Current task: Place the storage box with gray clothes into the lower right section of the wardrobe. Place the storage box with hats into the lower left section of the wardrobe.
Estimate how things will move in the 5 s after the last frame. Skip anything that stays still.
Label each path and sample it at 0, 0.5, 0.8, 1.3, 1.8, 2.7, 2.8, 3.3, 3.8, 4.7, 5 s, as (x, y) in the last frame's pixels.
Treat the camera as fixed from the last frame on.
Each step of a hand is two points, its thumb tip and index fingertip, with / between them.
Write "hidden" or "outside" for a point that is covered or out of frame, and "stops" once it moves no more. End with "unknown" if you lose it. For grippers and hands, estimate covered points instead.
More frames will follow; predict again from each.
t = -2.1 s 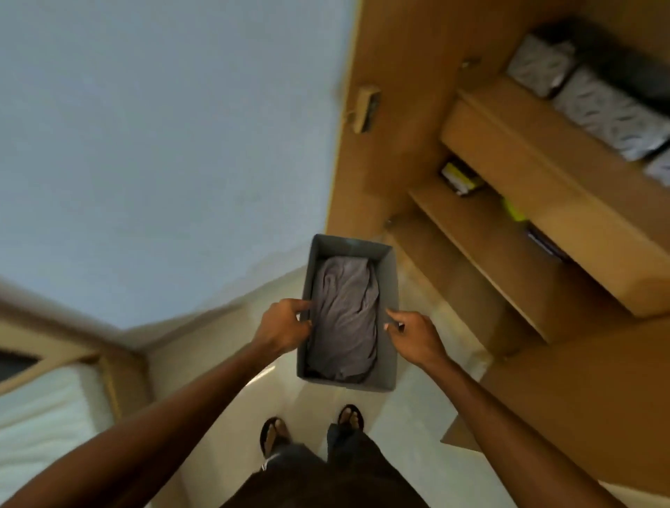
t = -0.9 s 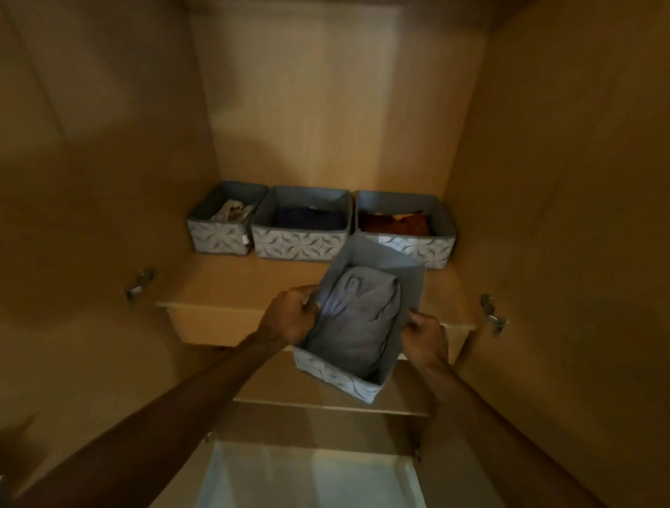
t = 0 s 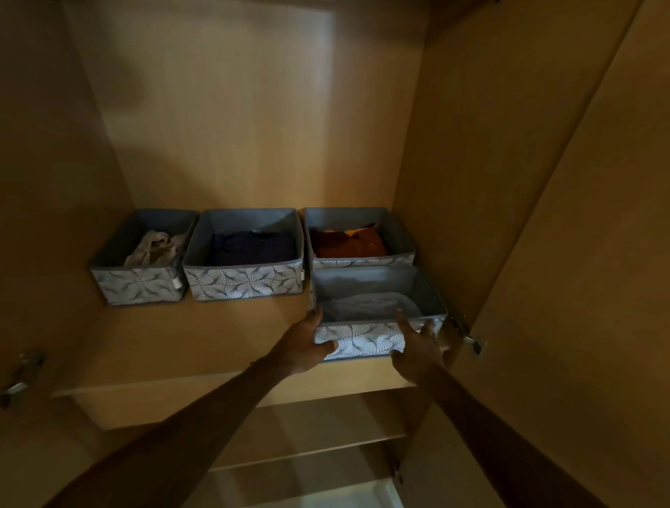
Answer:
left hand: (339, 343)/(320, 304) (347, 338)/(323, 301) (348, 338)/(323, 298) (358, 353)/(337, 304) (351, 354)/(335, 307) (314, 485)/(310, 472) outside outside unknown
right hand: (394, 351)/(399, 307) (401, 345)/(405, 296) (401, 343)/(405, 295) (399, 346)/(409, 298) (392, 351)/(406, 306) (358, 465)/(351, 453) (353, 497)/(342, 486) outside unknown

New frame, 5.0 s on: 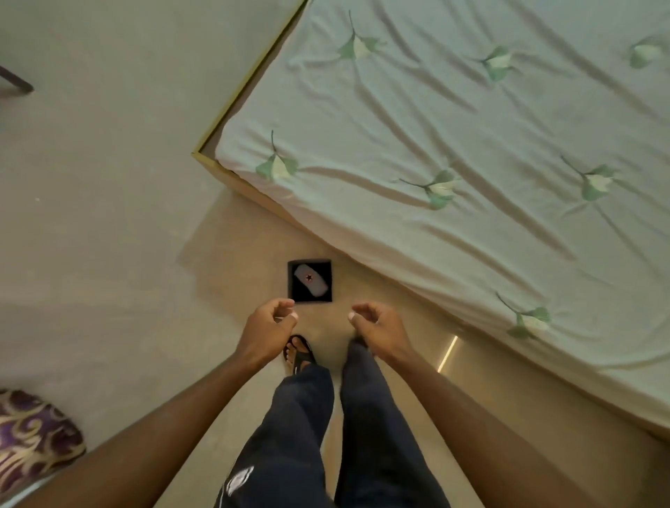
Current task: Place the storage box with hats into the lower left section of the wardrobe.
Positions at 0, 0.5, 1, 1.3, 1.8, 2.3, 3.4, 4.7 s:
small square storage box with hats: (310, 281) (310, 281) (313, 280) (323, 282) (378, 322) outside outside hidden
left hand: (295, 316)/(296, 305) (302, 289)/(297, 285) (302, 273)/(299, 274) (306, 274)/(304, 274) (349, 292)/(353, 288) (618, 489)/(611, 476) outside unknown
right hand: (349, 317)/(350, 310) (326, 300)/(329, 298) (321, 302)/(330, 298) (334, 308)/(343, 305) (385, 369)/(400, 360) outside outside unknown

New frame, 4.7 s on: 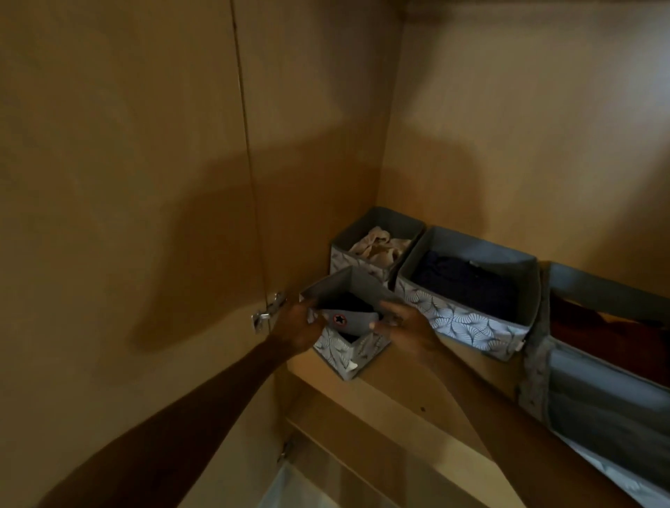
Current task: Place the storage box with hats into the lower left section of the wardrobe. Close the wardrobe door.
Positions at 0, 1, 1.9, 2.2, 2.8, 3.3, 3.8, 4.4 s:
small square storage box with hats: (349, 320) (339, 304) stops
left hand: (325, 317)/(319, 307) (309, 331)/(311, 291) (311, 317)/(307, 299) (318, 363)/(322, 355) outside outside unknown
right hand: (370, 328)/(379, 306) (345, 326)/(356, 299) (347, 332)/(358, 302) (373, 369)/(374, 353) outside outside unknown

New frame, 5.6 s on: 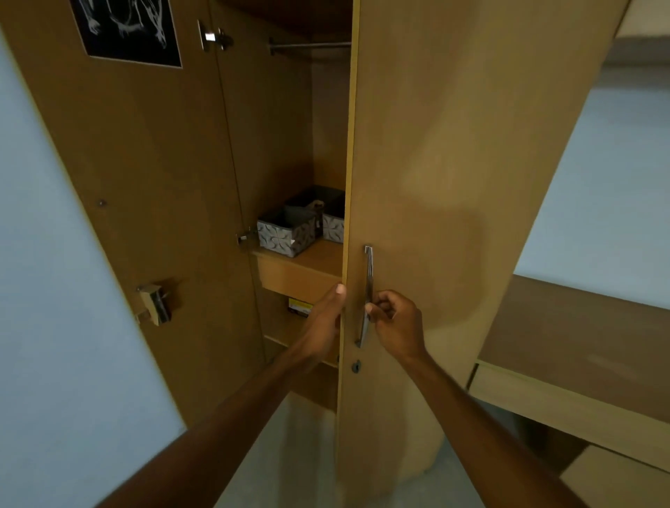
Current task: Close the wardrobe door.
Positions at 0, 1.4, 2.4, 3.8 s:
wooden wardrobe door with handle and keyhole: (440, 230) (410, 182) (345, 206) (345, 206)
wooden wardrobe door with handle and inner latch: (152, 209) (152, 209) (152, 209) (246, 197)
left hand: (346, 283)/(362, 287) (340, 209)/(354, 212) (234, 276)/(239, 272) (198, 246)/(203, 245)
right hand: (366, 306)/(368, 306) (353, 230)/(355, 235) (271, 280)/(268, 273) (199, 238)/(221, 215)

